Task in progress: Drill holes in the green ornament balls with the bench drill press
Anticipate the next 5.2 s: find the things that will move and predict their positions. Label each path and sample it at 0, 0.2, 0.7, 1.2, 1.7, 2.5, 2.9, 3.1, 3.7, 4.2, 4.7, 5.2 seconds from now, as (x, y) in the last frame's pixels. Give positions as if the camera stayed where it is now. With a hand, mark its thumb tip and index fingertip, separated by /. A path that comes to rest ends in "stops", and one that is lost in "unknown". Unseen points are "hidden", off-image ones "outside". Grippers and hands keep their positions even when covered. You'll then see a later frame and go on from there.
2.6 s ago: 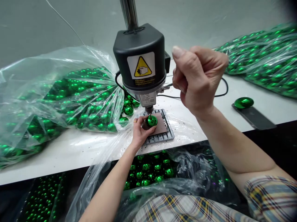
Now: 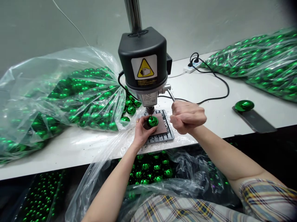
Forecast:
drill press feed lever: (172, 97) (173, 88) (169, 80) (170, 79) (171, 81) (173, 80) (173, 80) (172, 82) (172, 91) (172, 96) (171, 79) (172, 78)
green ornament ball: (153, 121) (153, 122) (145, 173) (145, 173) hidden hidden hidden hidden hidden hidden hidden hidden
green ornament ball: (131, 110) (131, 110) (130, 108) (129, 107) (141, 126) (148, 121) (154, 121) (153, 121) (153, 122) (154, 122) (149, 150) hidden
green ornament ball: (125, 121) (125, 121) (125, 121) (125, 121) (125, 121) (125, 121) (125, 121) (125, 121) (125, 121) (125, 121) (126, 115) (127, 110)
left hand: (156, 127)/(151, 117) (157, 126)/(150, 117) (134, 115)/(134, 115) (132, 105)/(128, 101) (138, 123)/(139, 118) (149, 121)/(144, 116) (157, 126)/(151, 117) (157, 127)/(151, 117) (158, 126)/(152, 117) (158, 127)/(151, 117) (142, 125)/(138, 123) (134, 114)/(133, 107)
right hand: (169, 116)/(180, 124) (182, 75)/(181, 102) (164, 24)/(174, 62) (165, 16)/(175, 62) (167, 22)/(175, 62) (173, 1)/(176, 62) (169, 22)/(175, 62) (172, 31)/(176, 69) (178, 81)/(181, 108) (174, 108)/(183, 122) (169, 23)/(174, 54) (162, 17)/(174, 54)

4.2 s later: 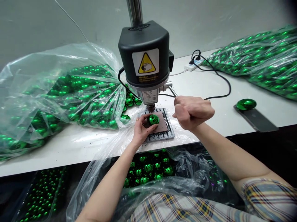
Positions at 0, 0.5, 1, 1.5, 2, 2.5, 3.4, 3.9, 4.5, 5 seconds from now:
drill press feed lever: (174, 93) (173, 75) (174, 74) (174, 75) (174, 76) (174, 76) (174, 79) (175, 87) (174, 92) (175, 75)
green ornament ball: (154, 120) (149, 148) hidden hidden hidden hidden hidden hidden hidden hidden
green ornament ball: (125, 119) (126, 114) (127, 108) (144, 118) (143, 119) (145, 119) (154, 119) (154, 118) (154, 120) (149, 130)
left hand: (158, 125)/(151, 115) (142, 123)/(138, 121) (134, 112)/(133, 104) (140, 116)/(141, 113) (137, 115)/(143, 114) (150, 122)/(142, 116) (159, 124)/(154, 114) (159, 124)/(155, 114) (159, 124)/(154, 114) (155, 134)/(149, 123)
right hand: (176, 105)/(185, 120) (172, 14)/(177, 47) (165, 7)/(177, 48) (173, 15)/(175, 46) (174, 15)/(175, 47) (175, 12)/(177, 46) (176, 23)/(179, 64) (180, 81)/(186, 108) (174, 111)/(178, 121) (168, 10)/(177, 51)

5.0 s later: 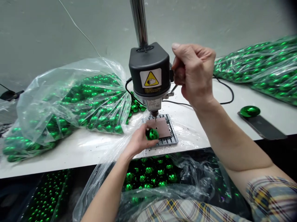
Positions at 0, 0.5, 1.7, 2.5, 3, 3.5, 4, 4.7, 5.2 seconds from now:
drill press feed lever: (175, 87) (172, 86) (176, 87) (175, 96) (175, 101) (174, 88) (173, 88) (175, 88) (176, 87)
green ornament ball: (153, 134) (145, 172) hidden hidden hidden hidden hidden hidden hidden
green ornament ball: hidden hidden (155, 123) (158, 125) (158, 125) (155, 152) hidden hidden hidden
green ornament ball: hidden hidden hidden hidden hidden hidden (132, 109) (144, 122) (152, 123)
right hand: (168, 41)/(177, 69) (170, 39)/(174, 70) (172, 39)/(178, 72) (179, 86)/(182, 109) (176, 112)/(184, 125) (173, 44)/(177, 70) (169, 45)/(176, 71) (173, 43)/(177, 71) (173, 42)/(177, 71)

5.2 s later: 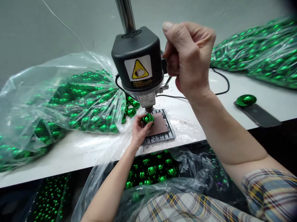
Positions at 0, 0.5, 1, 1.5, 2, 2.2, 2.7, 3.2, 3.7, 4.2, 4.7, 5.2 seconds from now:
drill press feed lever: (169, 79) (169, 79) (168, 88) (170, 93) (169, 82) (168, 79) (168, 79) (168, 80) (169, 80) (171, 80) (170, 79) (169, 77)
green ornament ball: (148, 120) (153, 122) (153, 122) (153, 121) (152, 124) (147, 151) hidden hidden hidden hidden hidden hidden
green ornament ball: hidden hidden hidden hidden hidden hidden (128, 108) (136, 121) (144, 123) (149, 121) (141, 120) (149, 120)
left hand: (152, 122)/(146, 116) (157, 124)/(150, 118) (157, 125)/(150, 118) (157, 125)/(150, 118) (156, 128)/(148, 123) (147, 129)/(145, 128) (133, 111)/(133, 106) (130, 112)/(136, 113) (147, 124)/(140, 118) (152, 122)/(147, 116) (139, 117)/(138, 115) (154, 123)/(148, 114)
right hand: (162, 22)/(168, 59) (157, 15)/(170, 61) (170, 62)/(177, 95) (175, 102)/(181, 119) (163, 30)/(170, 68) (161, 23)/(170, 59) (158, 19)/(170, 60) (163, 24)/(170, 60) (163, 25)/(170, 61) outside/(170, 61) (162, 23)/(168, 57) (160, 21)/(164, 47)

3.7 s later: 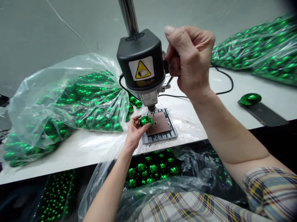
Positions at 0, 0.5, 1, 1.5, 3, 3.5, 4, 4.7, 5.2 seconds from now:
drill press feed lever: (171, 79) (172, 79) (172, 79) (170, 77) (172, 93) (170, 78) (170, 77) (172, 78) (172, 80)
green ornament ball: (146, 121) (152, 120) (144, 119) (152, 119) (156, 120) (154, 152) hidden hidden hidden
green ornament ball: hidden hidden hidden hidden hidden hidden (134, 105) (149, 123) (149, 117)
left hand: (149, 122)/(142, 117) (155, 120)/(150, 115) (142, 116)/(140, 114) (157, 121)/(150, 114) (161, 123)/(154, 116) (142, 119)/(142, 118) (137, 107)/(134, 101) (150, 123)/(141, 120) (152, 118)/(145, 115)
right hand: (165, 28)/(171, 61) outside/(171, 61) (164, 26)/(169, 58) (162, 24)/(166, 48) (176, 101)/(184, 117) (157, 22)/(169, 60) (159, 22)/(170, 61) (168, 7)/(170, 63) (168, 8)/(171, 64)

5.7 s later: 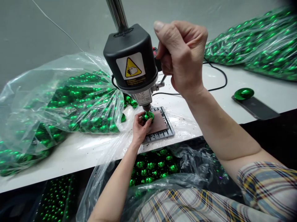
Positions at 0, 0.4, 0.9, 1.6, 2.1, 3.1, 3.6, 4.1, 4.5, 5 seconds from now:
drill press feed lever: (164, 78) (164, 77) (164, 81) (166, 89) (163, 76) (162, 75) (164, 76) (164, 76) (163, 77) (164, 85)
green ornament ball: (148, 117) (152, 120) (152, 120) (152, 119) (149, 127) hidden hidden hidden hidden hidden
green ornament ball: hidden hidden hidden hidden hidden (138, 119) (148, 118) (150, 120) stops
left hand: (152, 119)/(145, 113) (157, 123)/(149, 118) (157, 123)/(148, 118) (157, 124)/(148, 118) (154, 128)/(146, 126) (133, 115)/(134, 114) (152, 122)/(144, 115) (154, 125)/(146, 117) (155, 123)/(148, 117) (155, 123)/(148, 117)
right hand: (148, 7)/(162, 60) (149, 17)/(163, 63) (155, 33)/(164, 76) (170, 92)/(178, 111) (147, 7)/(159, 57) (145, 11)/(160, 57) outside/(161, 56) outside/(161, 57) (147, 7)/(161, 62) (166, 73)/(171, 101)

